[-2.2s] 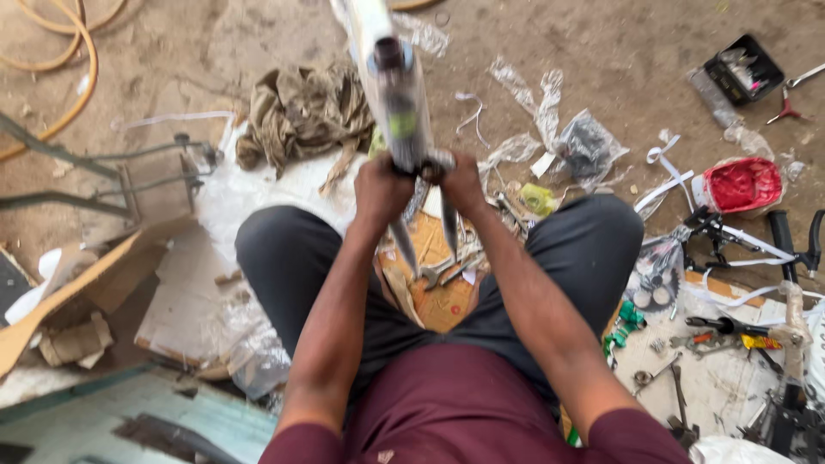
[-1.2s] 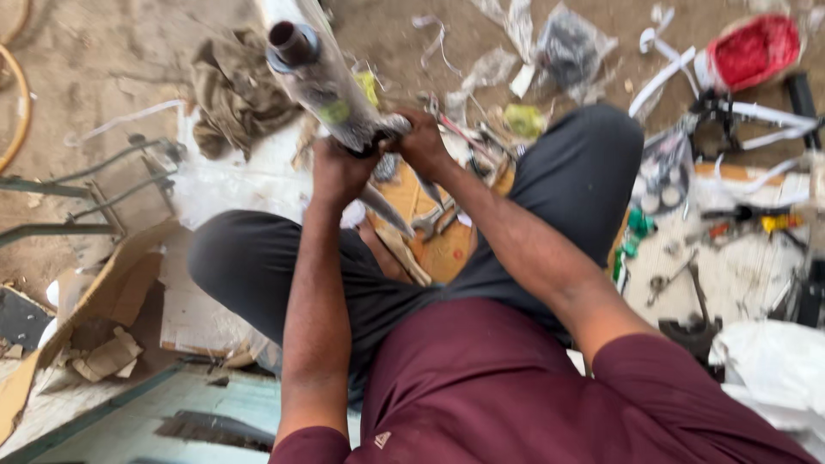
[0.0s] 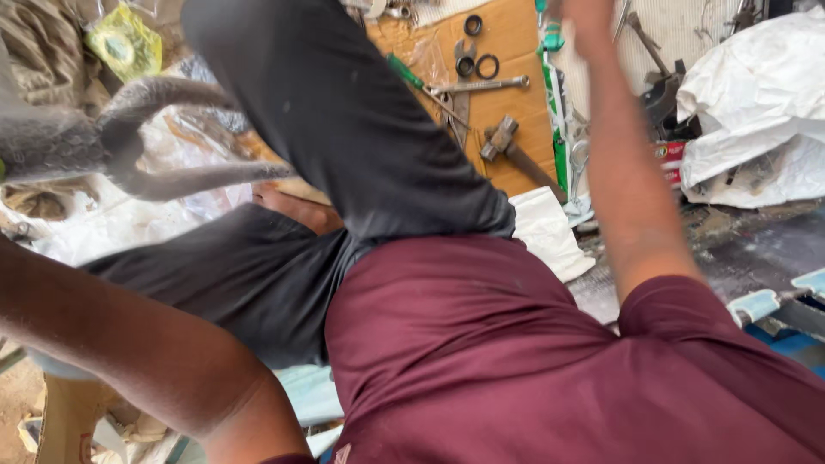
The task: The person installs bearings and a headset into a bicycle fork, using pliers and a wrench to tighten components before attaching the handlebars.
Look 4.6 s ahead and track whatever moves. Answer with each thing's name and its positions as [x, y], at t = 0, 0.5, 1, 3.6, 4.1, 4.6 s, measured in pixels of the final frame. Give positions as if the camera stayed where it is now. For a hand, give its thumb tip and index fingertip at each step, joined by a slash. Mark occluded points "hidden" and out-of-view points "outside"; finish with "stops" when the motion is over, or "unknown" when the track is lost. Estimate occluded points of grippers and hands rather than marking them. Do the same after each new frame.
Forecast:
plastic-wrapped white and green bicycle frame: hidden hidden [9, 137] [32, 122] [26, 123] [4, 109]
bubble-wrapped bicycle fork: hidden hidden [141, 143] [118, 128] [150, 155] [153, 158]
chunky green plastic piece: hidden outside [482, 56] stops
right hand: [523, 14]/outside [544, 11]/outside [593, 4]/outside [519, 6]/[523, 18] unknown

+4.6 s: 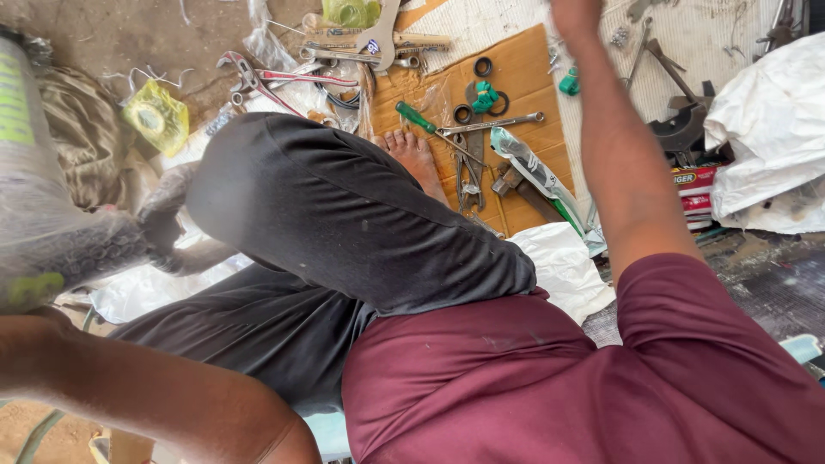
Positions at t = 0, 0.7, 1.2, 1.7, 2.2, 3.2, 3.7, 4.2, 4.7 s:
plastic-wrapped white and green bicycle frame: [28, 206] outside outside outside outside outside outside outside outside
bubble-wrapped bicycle fork: [168, 226] [165, 237] [134, 216] [140, 225] [81, 398] [143, 383] [145, 383] [103, 397] [98, 401]
left hand: [21, 297]/outside outside outside outside outside outside outside outside outside

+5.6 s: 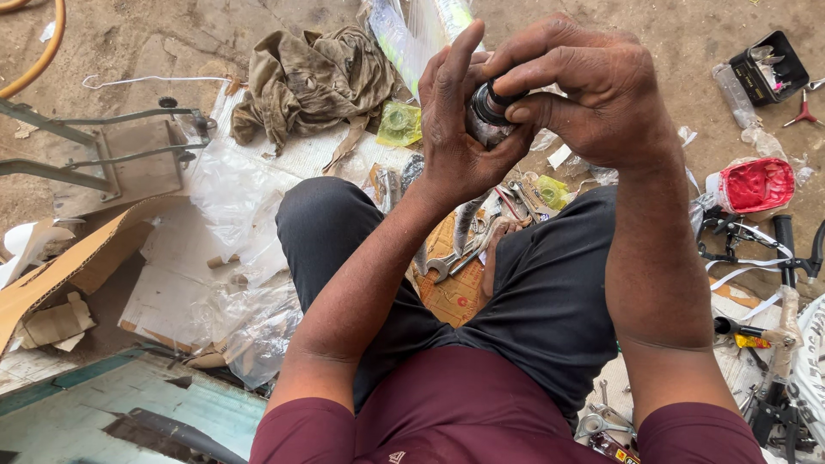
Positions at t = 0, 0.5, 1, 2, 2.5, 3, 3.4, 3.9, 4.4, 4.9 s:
plastic-wrapped white and green bicycle frame: [441, 26] [443, 27] [455, 25] [462, 13] [456, 18] [456, 19] [460, 18] [467, 24] [465, 24] [470, 18]
bubble-wrapped bicycle fork: [458, 226] [458, 228] [465, 225] [472, 230] [463, 231] [463, 239] [461, 240] [469, 241] stops
black threaded headset ring: [498, 98] [501, 94] [511, 90] [517, 97] [495, 103] [501, 120] [515, 110] [514, 121] [504, 122] [521, 115]
left hand: [534, 113]/[479, 25] [539, 117]/[473, 24] [538, 114]/[469, 28] [539, 124]/[476, 39] [529, 117]/[465, 39] [535, 139]/[470, 48] [535, 145]/[480, 57] [545, 146]/[480, 58] [538, 145]/[492, 63] [541, 147]/[486, 55]
right hand: [507, 113]/[506, 91] [551, 65]/[522, 44] [564, 81]/[544, 41] [522, 97]/[531, 49] [494, 76]/[509, 46] [479, 102]/[489, 63] [477, 116]/[494, 70] [495, 111]/[514, 67] [496, 103]/[510, 79] [484, 125]/[501, 81]

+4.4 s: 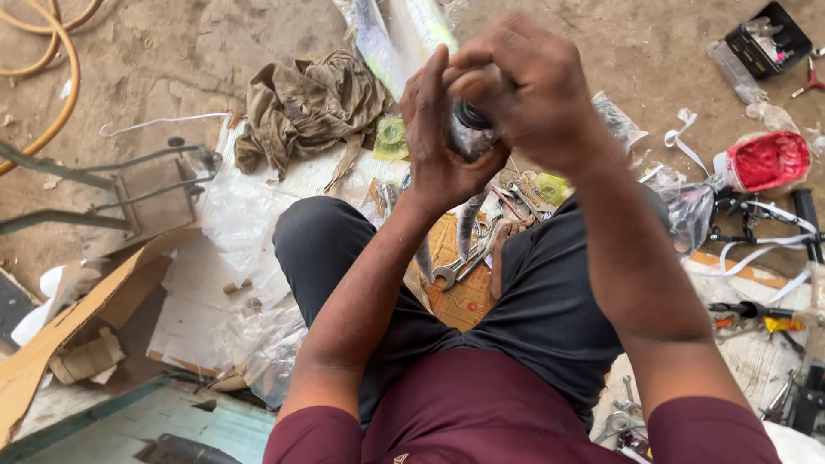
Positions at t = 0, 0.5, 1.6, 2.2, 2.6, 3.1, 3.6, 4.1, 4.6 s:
plastic-wrapped white and green bicycle frame: [423, 28] [426, 22] outside outside outside outside outside outside outside
bubble-wrapped bicycle fork: [451, 229] [457, 232] [480, 219] [484, 217] [489, 217] [489, 219] [483, 212] [493, 218] [486, 223]
black threaded headset ring: [472, 113] [483, 104] [500, 83] [500, 107] [494, 103] [496, 99] [498, 96] [492, 96] hidden
left hand: [511, 133]/[451, 60] [515, 134]/[444, 53] [516, 127]/[494, 59] [519, 128]/[488, 63] [517, 128]/[492, 66] [512, 125]/[492, 72] [514, 127]/[489, 70] [517, 130]/[486, 69] [504, 128]/[477, 72]
right hand: [460, 96]/[472, 73] [448, 117]/[461, 75] [463, 101]/[471, 71] [473, 95]/[461, 74] [469, 106]/[470, 66] [480, 92]/[481, 62] [475, 110]/[466, 75] [464, 101]/[464, 74] [448, 116]/[460, 95]

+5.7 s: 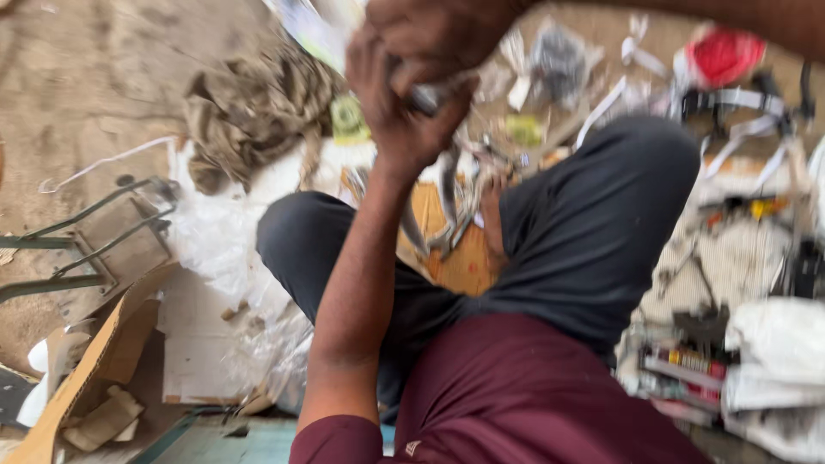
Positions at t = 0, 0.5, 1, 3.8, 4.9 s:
plastic-wrapped white and green bicycle frame: [322, 26] [381, 70] [428, 106] [314, 41] [311, 54]
bubble-wrapped bicycle fork: [432, 187] [451, 172] [469, 158] [425, 206] hidden
large flat steel wrench: [567, 129] [567, 129] [567, 129] [538, 29] hidden

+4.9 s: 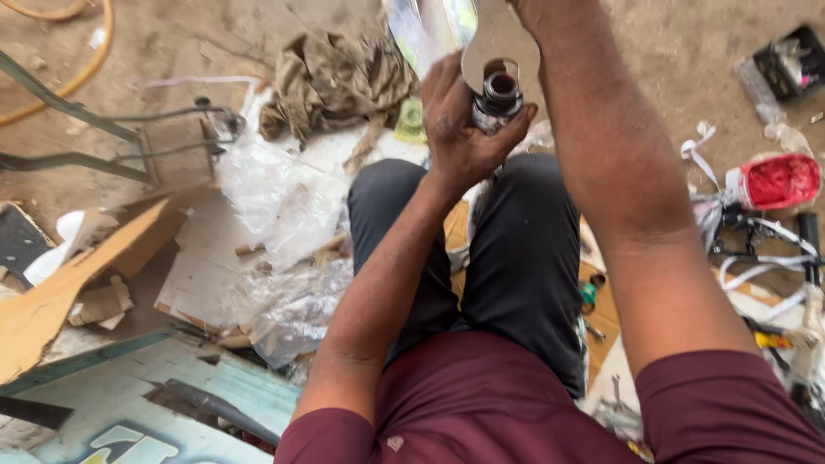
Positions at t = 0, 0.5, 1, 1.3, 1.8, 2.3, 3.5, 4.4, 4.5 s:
plastic-wrapped white and green bicycle frame: [438, 28] [433, 30] [441, 26] [433, 41] [407, 68] [436, 41] [459, 82] [417, 96] [417, 99]
bubble-wrapped bicycle fork: hidden hidden hidden hidden [457, 219] [465, 190] [464, 169] [436, 174] [436, 171]
black threaded headset ring: [500, 93] [490, 100] [479, 110] [473, 111] [413, 131] [441, 102] hidden hidden hidden
large flat steel wrench: hidden [484, 42] [510, 56] [522, 63] [567, 138] [598, 191] stops
left hand: [532, 106]/[502, 67] [522, 106]/[490, 66] [509, 116]/[481, 69] [506, 117]/[467, 73] [477, 194]/[451, 182] [452, 193]/[442, 180] [466, 158]/[455, 145] [429, 128]/[417, 113] [429, 125]/[421, 108]

